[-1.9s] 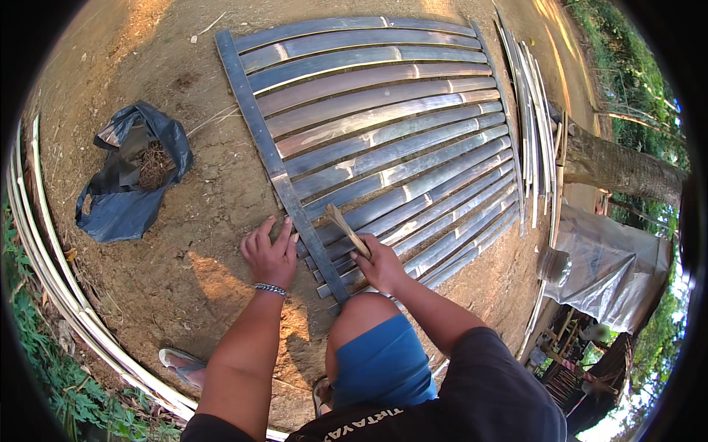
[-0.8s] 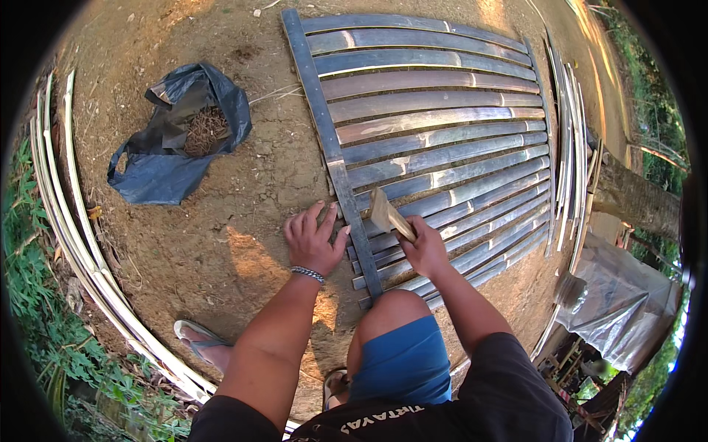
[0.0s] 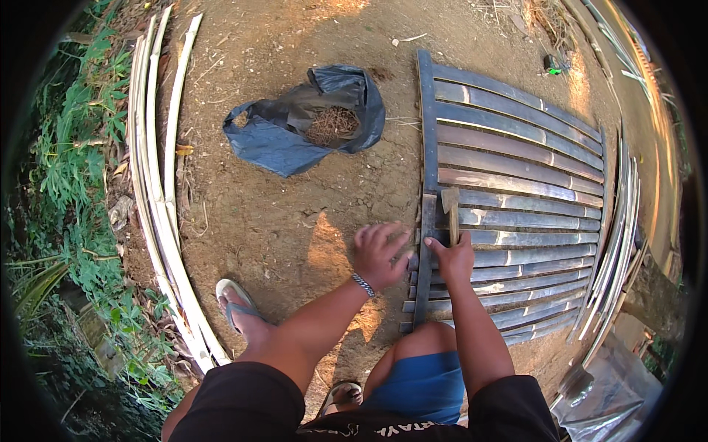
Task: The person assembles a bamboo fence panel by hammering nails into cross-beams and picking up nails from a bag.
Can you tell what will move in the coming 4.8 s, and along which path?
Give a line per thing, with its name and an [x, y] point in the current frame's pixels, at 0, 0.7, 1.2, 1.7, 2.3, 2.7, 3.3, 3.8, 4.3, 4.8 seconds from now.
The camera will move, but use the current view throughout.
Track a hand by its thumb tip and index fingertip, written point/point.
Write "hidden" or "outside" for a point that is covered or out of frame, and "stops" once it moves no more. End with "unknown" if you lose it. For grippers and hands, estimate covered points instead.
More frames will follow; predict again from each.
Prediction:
wooden-handled hatchet: [452, 217] [451, 217] [449, 217] [446, 217] [466, 235] [480, 266] [460, 274] [447, 262] [461, 269] [447, 269]
small rusty nail: hidden hidden hidden [295, 119] [427, 241] [426, 239] [429, 239] [429, 237] [430, 237] hidden
left hand: [406, 250]/[403, 229] [313, 130]/[316, 123] [312, 129]/[312, 125] [299, 119]/[300, 117] [423, 238]/[422, 237] [423, 241]/[421, 241] [425, 240]/[423, 239] [424, 239]/[425, 238] [422, 235]/[426, 230] [451, 174]/[456, 150]
right hand: [427, 240]/[454, 240] [425, 241]/[454, 241] [425, 241]/[452, 240] [423, 241]/[451, 239] [449, 253]/[461, 251] [463, 271]/[468, 272] [452, 291]/[460, 274] [449, 286]/[455, 265] [452, 289]/[462, 274] [446, 291]/[452, 274]

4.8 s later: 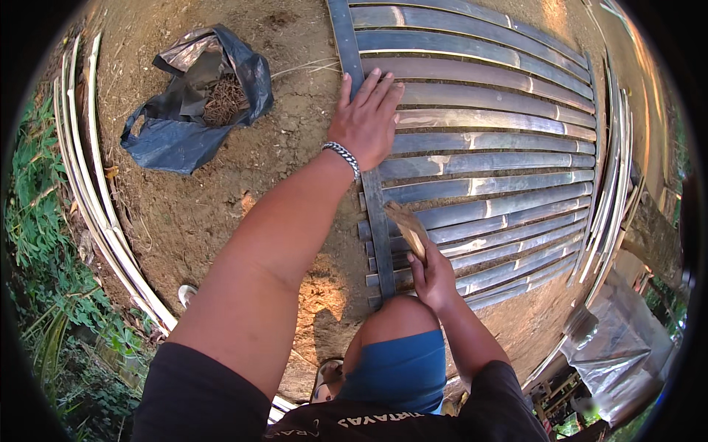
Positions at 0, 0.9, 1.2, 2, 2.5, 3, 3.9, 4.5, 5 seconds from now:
wooden-handled hatchet: [409, 231] [401, 226] [404, 221] [444, 271] [432, 240] [420, 218] [429, 200] stops
right hand: [412, 258]/[416, 236] [410, 251]/[412, 234] [412, 253]/[413, 237] [413, 254]/[412, 243] [411, 251]/[416, 236] [413, 244]/[419, 226] [397, 215]/[418, 211] stops

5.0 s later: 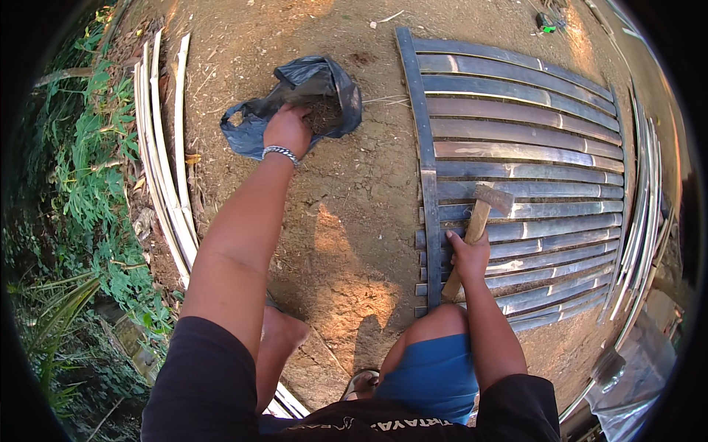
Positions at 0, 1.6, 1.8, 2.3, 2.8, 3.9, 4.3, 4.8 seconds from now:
wooden-handled hatchet: [478, 222] [476, 225] [475, 225] [479, 225] [478, 226] [496, 287] [508, 312] [507, 353]
small rusty nail: hidden [379, 254] [400, 265] hidden hidden hidden hidden hidden
left hand: [303, 120]/[307, 111] [382, 252]/[379, 250] [401, 263]/[397, 258] [445, 216]/[444, 214] [462, 190]/[459, 188] stops
right hand: [449, 231]/[466, 231] [447, 229]/[459, 226] [449, 228]/[461, 225] [453, 230]/[464, 229] [447, 230]/[460, 228] [469, 282]/[470, 286] [487, 305]/[491, 307] [489, 344]/[491, 346]

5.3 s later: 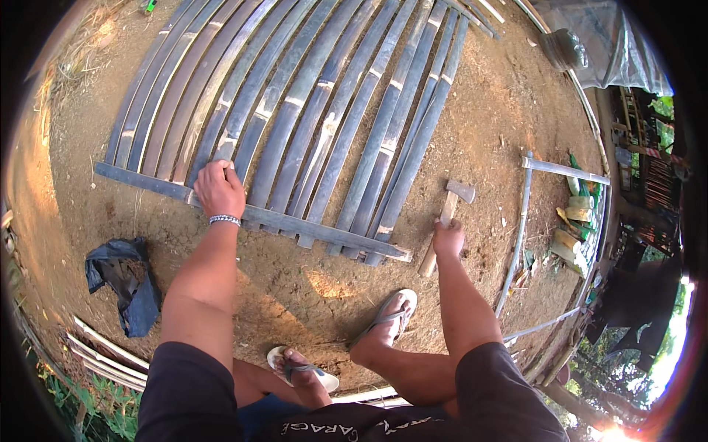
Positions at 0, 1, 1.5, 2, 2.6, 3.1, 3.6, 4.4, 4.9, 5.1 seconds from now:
left hand: [230, 164]/[226, 165] [226, 160]/[222, 160] [228, 161]/[223, 162] [227, 162]/[222, 161] [230, 163]/[226, 162] [233, 167]/[230, 166] [238, 166]/[236, 164] [237, 169]/[234, 170] [236, 224]/[236, 228] [248, 224]/[249, 227]
right hand: [439, 222]/[455, 219] [372, 213]/[379, 206] [350, 248]/[369, 213] [341, 257]/[359, 217] [333, 253]/[343, 209] [336, 260]/[343, 216] [319, 279]/[330, 233] [433, 207]/[454, 197] [314, 212]/[311, 186] [283, 202]/[281, 174]

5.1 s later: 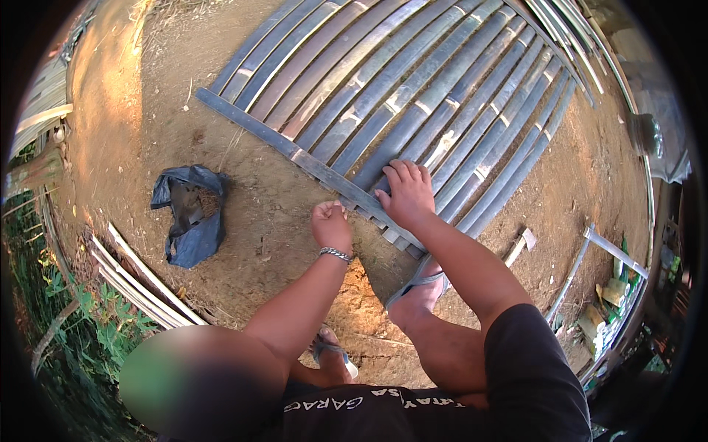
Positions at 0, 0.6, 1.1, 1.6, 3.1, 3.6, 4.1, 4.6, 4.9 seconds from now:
small rusty nail: [340, 206] [338, 203] [349, 191] [337, 138] hidden hidden hidden [347, 140] [343, 175]
left hand: [337, 201]/[336, 204] [336, 200]/[335, 203] [347, 190]/[343, 191] [337, 141]/[334, 140] [342, 139]/[340, 135] [340, 138]/[337, 134] [341, 137]/[337, 133] [343, 141]/[341, 137] [342, 172]/[340, 170]
right hand: [380, 193]/[386, 167] [377, 191]/[378, 166] [386, 193]/[385, 165] [420, 217]/[423, 186] [401, 276]/[418, 233] [447, 250]/[466, 226] [377, 191]/[387, 166] stops

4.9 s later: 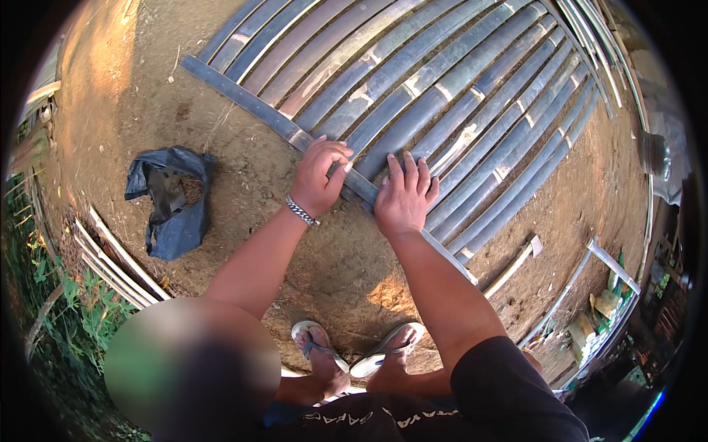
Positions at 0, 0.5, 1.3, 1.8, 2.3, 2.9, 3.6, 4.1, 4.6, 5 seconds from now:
wooden-handled hatchet: [515, 264] [515, 264] [515, 264] [515, 264] [515, 264] [515, 264] [515, 261] [520, 261] [414, 219] [391, 212]
small rusty nail: [348, 164] [369, 155] [354, 166] [354, 178] [353, 178] [356, 175] [363, 178] stops
left hand: [348, 161]/[345, 158] [367, 154]/[364, 151] [351, 164]/[350, 163] [353, 177]/[348, 178] [351, 176]/[348, 177] [352, 175]/[349, 177] [359, 176]/[357, 178] stops
right hand: [386, 184]/[391, 157] [384, 182]/[392, 155] [385, 181]/[395, 153] [386, 180]/[398, 152] [431, 203]/[456, 186] [417, 250]/[436, 230] [492, 272]/[512, 272] [502, 272]/[511, 271] [418, 255]/[431, 223] [405, 249]/[410, 214]

